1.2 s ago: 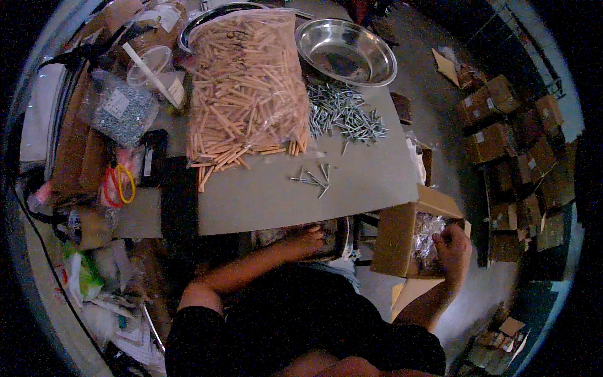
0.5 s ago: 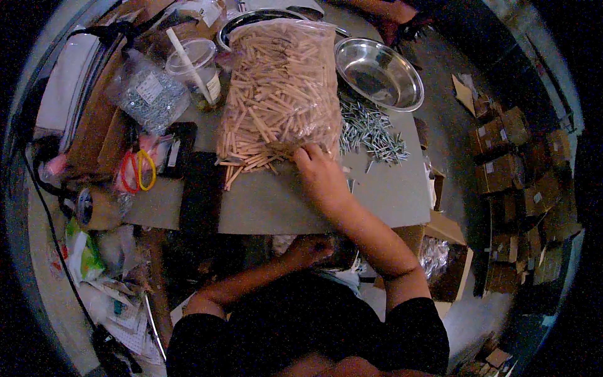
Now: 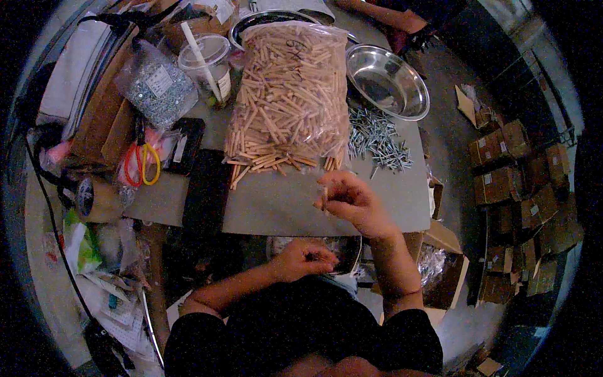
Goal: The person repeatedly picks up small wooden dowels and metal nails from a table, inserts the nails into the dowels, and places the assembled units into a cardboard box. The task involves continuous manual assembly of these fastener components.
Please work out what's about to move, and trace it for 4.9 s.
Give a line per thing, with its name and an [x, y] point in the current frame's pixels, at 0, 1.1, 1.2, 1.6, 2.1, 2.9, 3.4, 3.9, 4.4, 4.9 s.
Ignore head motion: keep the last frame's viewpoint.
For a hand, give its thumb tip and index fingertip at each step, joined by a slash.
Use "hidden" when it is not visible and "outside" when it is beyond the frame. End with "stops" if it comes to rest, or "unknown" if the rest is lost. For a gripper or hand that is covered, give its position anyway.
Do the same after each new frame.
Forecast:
small bunch of metal nails: hidden [336, 197] [335, 197] [346, 217] [347, 217] hidden hidden hidden hidden hidden
small clear plastic bag: [318, 256] [330, 260] [329, 260] [329, 258] [327, 252] [329, 259] [339, 255] hidden hidden hidden
left hand: [333, 266]/[330, 263] [342, 275]/[339, 264] [342, 275]/[338, 263] [341, 271]/[338, 262] [341, 262]/[342, 256] [345, 277]/[353, 251] [335, 251]/[334, 246] [328, 257]/[328, 251] [331, 256]/[336, 246] [326, 240]/[332, 222]
right hand: [329, 202]/[323, 186] [351, 211]/[344, 196] [349, 212]/[342, 198] [358, 226]/[357, 210] [360, 227]/[357, 209] [345, 266]/[340, 259] [343, 256]/[350, 249] [436, 265]/[445, 262] [340, 198]/[340, 189] [317, 176]/[312, 165]

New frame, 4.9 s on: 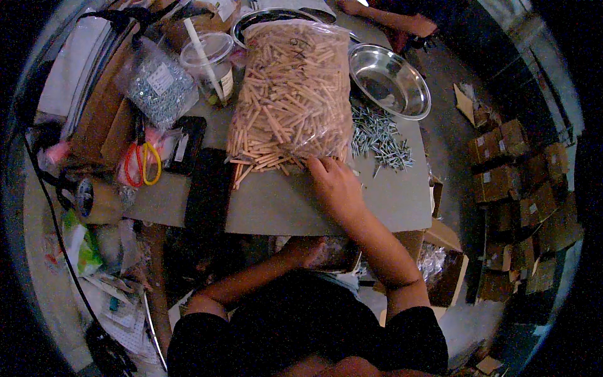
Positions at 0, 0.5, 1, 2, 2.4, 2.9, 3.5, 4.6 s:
wooden dowel: hidden [360, 209] [358, 234] hidden hidden hidden hidden hidden
small bunch of metal nails: [353, 189] [353, 189] [353, 189] [342, 188] [341, 191] hidden hidden hidden
small clear plastic bag: hidden [330, 249] [339, 263] [329, 261] [328, 257] [325, 254] [342, 255] hidden
left hand: [328, 239]/[334, 220] [332, 258]/[331, 254] [341, 270]/[334, 267] [343, 276]/[336, 267] [339, 270]/[334, 263] [339, 274]/[349, 261] [337, 256]/[335, 250] [316, 245]/[321, 236]
right hand: [320, 175]/[315, 164] [360, 214]/[361, 200] [371, 227]/[368, 227] [350, 190]/[355, 184] [339, 196]/[341, 185] [336, 266]/[325, 254] [346, 257]/[350, 252] [358, 186]/[357, 172]

